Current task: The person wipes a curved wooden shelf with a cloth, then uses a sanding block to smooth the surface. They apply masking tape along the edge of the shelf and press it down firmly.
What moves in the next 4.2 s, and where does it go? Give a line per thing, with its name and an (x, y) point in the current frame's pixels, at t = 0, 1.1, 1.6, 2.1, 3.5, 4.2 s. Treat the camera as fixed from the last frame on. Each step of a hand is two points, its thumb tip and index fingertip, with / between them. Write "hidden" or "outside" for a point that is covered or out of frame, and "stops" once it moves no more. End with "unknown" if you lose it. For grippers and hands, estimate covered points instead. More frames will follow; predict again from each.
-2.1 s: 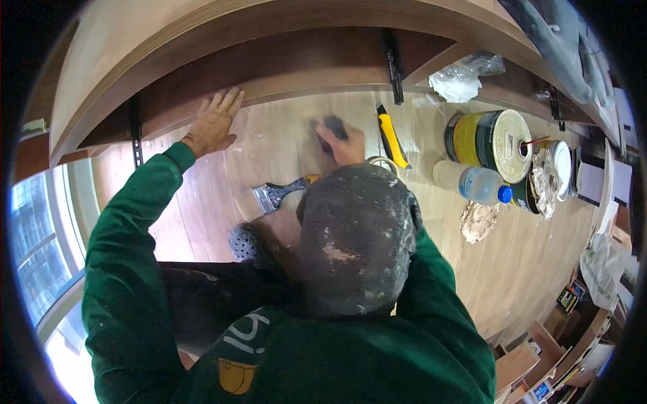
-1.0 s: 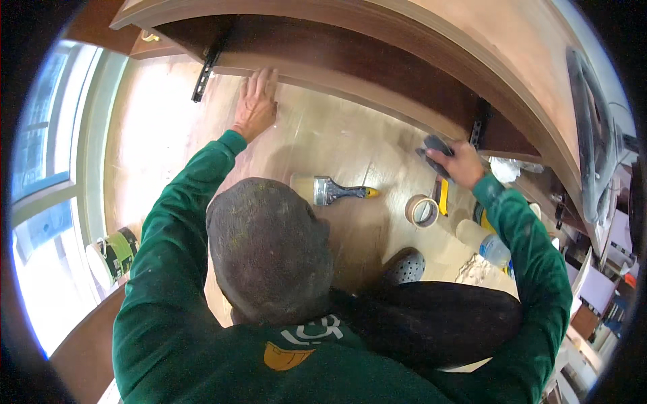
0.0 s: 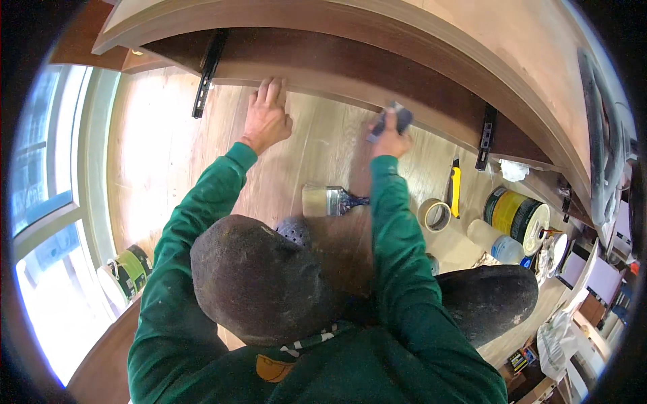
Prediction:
folded gray sandpaper: (393, 120) (353, 101) (428, 130) (452, 148) (421, 145) (298, 109)
left hand: (287, 113)/(283, 77) (275, 115)/(277, 81) (275, 111)/(279, 77) (359, 129)/(370, 101) (358, 123)/(369, 102) (303, 101)/(309, 99)
right hand: (390, 108)/(388, 111) (349, 95)/(356, 102) (424, 118)/(423, 125) (453, 136)/(449, 140) (427, 137)/(425, 133) (299, 143)/(305, 123)

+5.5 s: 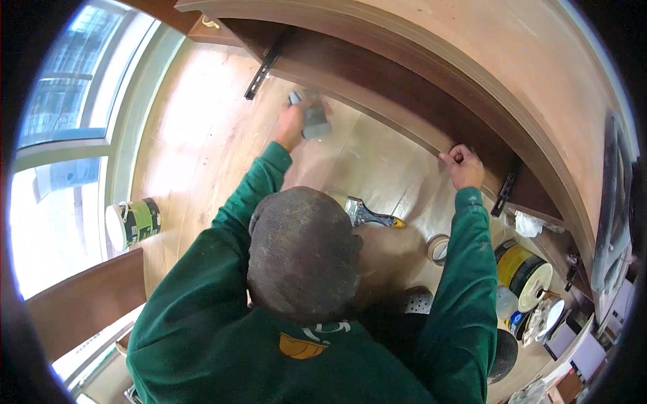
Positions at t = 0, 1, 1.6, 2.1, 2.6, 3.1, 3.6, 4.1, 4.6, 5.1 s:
folded gray sandpaper: (311, 114) (305, 97) (369, 121) (269, 95) (321, 89) (288, 75) (269, 109) (280, 87) (267, 90) (253, 58)
left hand: (313, 97)/(316, 98) (332, 87)/(326, 96) (381, 116)/(368, 122) (270, 93)/(273, 91) (324, 99)/(319, 78) (296, 84)/(285, 67) (264, 102)/(268, 95) (278, 98)/(277, 66) (268, 84)/(272, 85) (257, 61)/(250, 58)
right hand: (441, 155)/(453, 156) (445, 156)/(455, 156) (448, 161)/(454, 159) stops

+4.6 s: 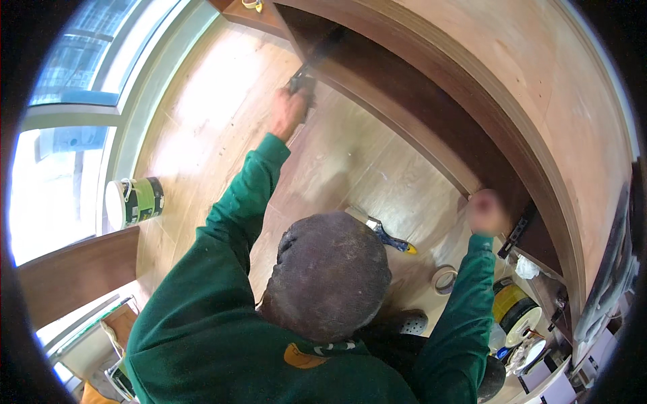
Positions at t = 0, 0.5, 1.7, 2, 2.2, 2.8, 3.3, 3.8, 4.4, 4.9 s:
folded gray sandpaper: (302, 91) (294, 54) (254, 32) (253, 35) (272, 48) (290, 56) (266, 79) (368, 129) (405, 221) (445, 254)
roll of masking tape: (445, 280) (445, 280) (445, 280) (445, 280) (445, 280) (445, 280) (445, 280) (446, 281) (447, 282) (526, 320)
left hand: (304, 85)/(308, 87) (298, 58)/(290, 53) (291, 31)/(257, 36) (287, 33)/(254, 35) (291, 40)/(276, 44) (292, 58)/(288, 54) (278, 74)/(271, 70) (372, 136)/(377, 94) (409, 221)/(408, 217) (316, 277)/(372, 263)
right hand: (470, 198)/(476, 198) (471, 197)/(477, 198) (469, 195)/(476, 196) (470, 196)/(474, 197) (471, 196)/(477, 198) (469, 198)/(475, 199) (469, 201)/(478, 194) (455, 214)/(481, 197) (428, 274)/(439, 282) (509, 331)/(514, 313)

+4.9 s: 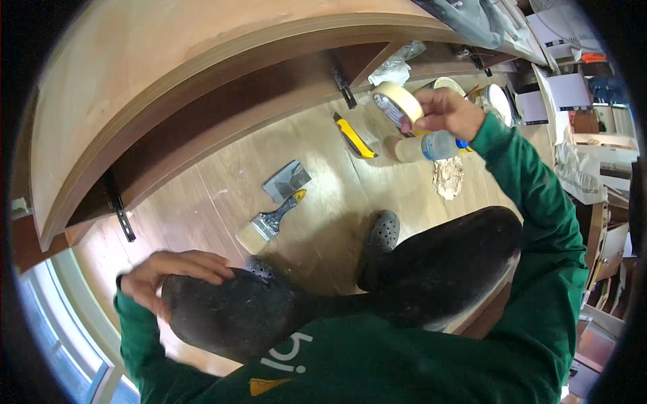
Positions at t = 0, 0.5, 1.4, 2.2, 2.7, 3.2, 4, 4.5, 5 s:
roll of masking tape: (397, 106) (372, 85) (390, 116) (388, 110) (380, 121) (384, 91) (374, 108) stops
left hand: (177, 322)/(214, 269) (191, 244)/(186, 215) (353, 116)/(356, 97) (354, 109)/(350, 103) (360, 126)/(357, 119) (380, 113)/(368, 100) (373, 111)/(365, 112) stops
right hand: (418, 127)/(399, 113) (371, 49)/(360, 71) (392, 135)/(382, 114) (383, 132)/(379, 121) (364, 139)/(365, 127) (384, 76)/(377, 77) (379, 52)/(377, 50) stops

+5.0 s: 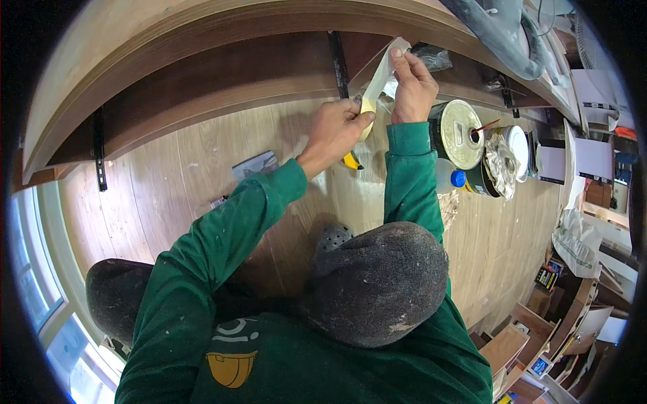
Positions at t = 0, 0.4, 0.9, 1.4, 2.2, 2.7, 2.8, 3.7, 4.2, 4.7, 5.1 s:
left hand: (371, 117)/(365, 118) (368, 115)/(363, 116) (370, 115)/(363, 115) (370, 115)/(363, 116) (368, 113)/(361, 116) (368, 113)/(361, 114) (368, 112)/(362, 114) (373, 112)/(364, 115) (373, 106)/(365, 107) stops
right hand: (394, 52)/(395, 52) (393, 52)/(394, 51) (393, 52)/(394, 51) (395, 51)/(394, 51) (393, 51)/(393, 52) (394, 49)/(395, 50) (395, 50)/(394, 52) (389, 64)/(383, 67) stops

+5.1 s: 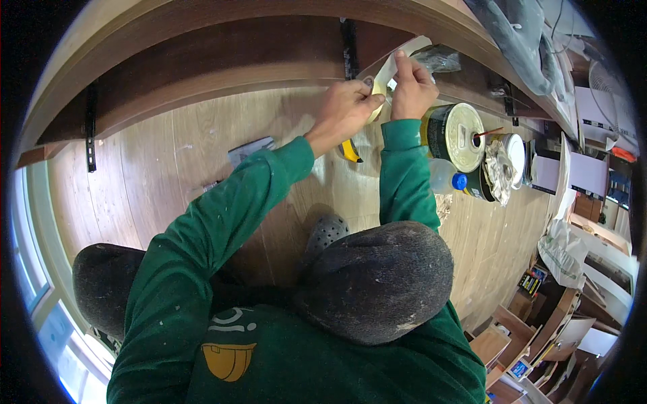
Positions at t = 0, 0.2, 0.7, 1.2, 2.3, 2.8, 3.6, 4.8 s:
roll of masking tape: (374, 99) (373, 99) (362, 140) (328, 162) (337, 150) (344, 150) (344, 147) (352, 132)
left hand: (381, 99)/(372, 99) (382, 100)/(374, 101) (371, 139)/(365, 131) (336, 157)/(330, 145) (345, 147)/(340, 131) (348, 148)/(344, 131) (351, 145)/(346, 127) (360, 128)/(352, 112)
right hand: (399, 55)/(397, 62) (408, 48)/(410, 58) (394, 52)/(404, 63) (368, 83)/(364, 85) (369, 70)/(367, 75) (380, 68)/(384, 76) (377, 67)/(387, 75) (361, 82)/(369, 87)

